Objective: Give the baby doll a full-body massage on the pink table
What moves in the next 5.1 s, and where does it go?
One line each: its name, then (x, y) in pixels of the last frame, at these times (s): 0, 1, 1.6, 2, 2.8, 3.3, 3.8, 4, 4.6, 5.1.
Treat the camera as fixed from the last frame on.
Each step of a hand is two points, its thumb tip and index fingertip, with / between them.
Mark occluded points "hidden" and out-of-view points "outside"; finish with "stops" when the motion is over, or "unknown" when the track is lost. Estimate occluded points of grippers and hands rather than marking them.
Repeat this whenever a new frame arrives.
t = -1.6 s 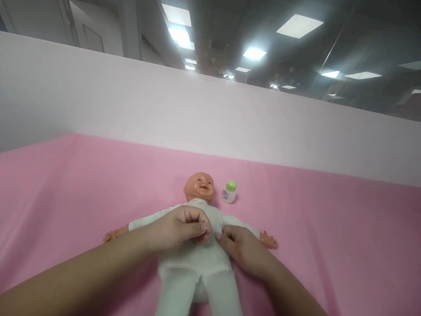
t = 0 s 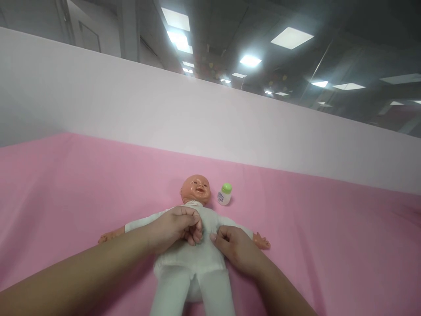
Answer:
baby doll in white outfit: (193, 248) (193, 248) (188, 238) (189, 240) (188, 238) (189, 238) (189, 238) (190, 239) stops
left hand: (203, 219)/(199, 231) (186, 172)/(183, 177) (195, 184)/(191, 176) (192, 183)/(190, 175) (189, 183)/(189, 176) (195, 186)/(192, 176) (191, 185)/(190, 175) (190, 185)/(189, 176) (196, 186)/(190, 177) (192, 183)/(189, 176)
right hand: (211, 237)/(227, 248) (206, 180)/(207, 176) (198, 185)/(201, 179) (200, 183)/(201, 181) (204, 188)/(203, 178) (197, 187)/(202, 181) (203, 186)/(203, 179) (203, 189)/(203, 178) (195, 188)/(201, 181) (200, 184)/(201, 180)

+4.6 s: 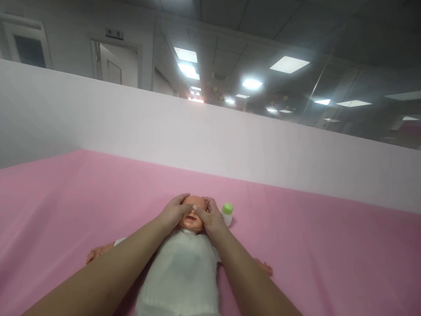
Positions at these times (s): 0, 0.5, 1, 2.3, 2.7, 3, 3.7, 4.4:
left hand: (195, 205)/(190, 195) (191, 201)/(189, 193) (187, 204)/(188, 194) (189, 204)/(191, 194) (186, 205)/(189, 194) (189, 205)/(191, 194) (193, 203)/(193, 196) (186, 207)/(190, 196)

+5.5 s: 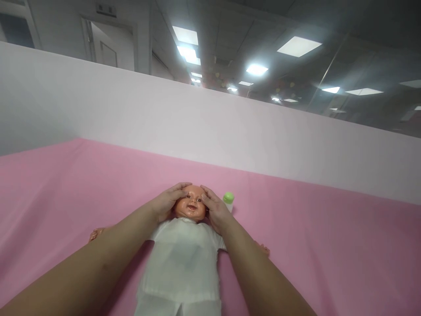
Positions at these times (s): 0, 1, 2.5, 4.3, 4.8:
baby doll in white outfit: (184, 258) (185, 257) (183, 259) (182, 244) (183, 244)
left hand: (191, 194)/(192, 186) (197, 197)/(194, 187) (185, 218)/(188, 183) unknown
right hand: (201, 194)/(199, 186) (194, 198)/(198, 189) (189, 223)/(203, 186) (205, 192)/(202, 183) (194, 198)/(204, 183)

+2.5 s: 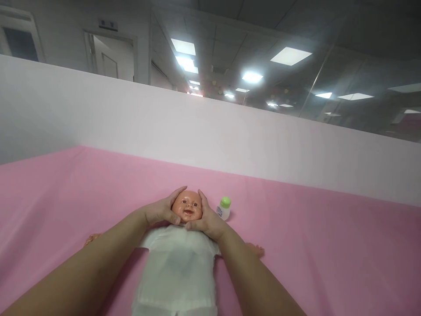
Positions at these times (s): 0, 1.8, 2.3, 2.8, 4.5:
baby doll in white outfit: (180, 264) (179, 249) stops
right hand: (186, 228)/(201, 191) (202, 197)/(199, 188) (191, 203)/(202, 187) (202, 197)/(200, 188) (193, 202)/(199, 188)

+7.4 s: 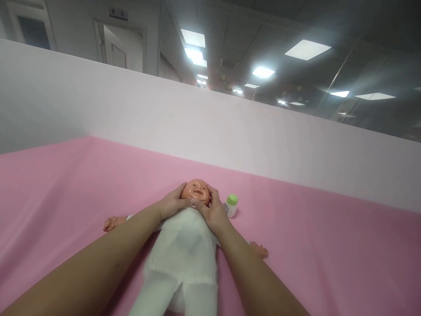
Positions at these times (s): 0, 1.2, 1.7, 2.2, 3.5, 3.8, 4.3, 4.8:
baby doll in white outfit: (186, 244) (187, 245) (187, 244) (188, 243) (186, 253) stops
right hand: (194, 202)/(206, 186) (195, 202)/(209, 185) (203, 199)/(208, 184) (210, 197)/(209, 186) (232, 205)/(225, 195) (232, 209)/(226, 194) (203, 216)/(193, 200) (157, 257)/(157, 218)

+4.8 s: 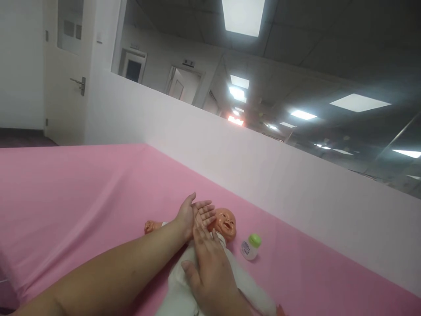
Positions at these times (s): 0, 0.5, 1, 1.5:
left hand: (197, 195)/(210, 202) (209, 200)/(225, 214) (204, 198)/(220, 208) (206, 197)/(222, 209)
right hand: (184, 263)/(191, 228) (192, 256)/(207, 219) (179, 276)/(197, 226) (190, 253)/(207, 220)

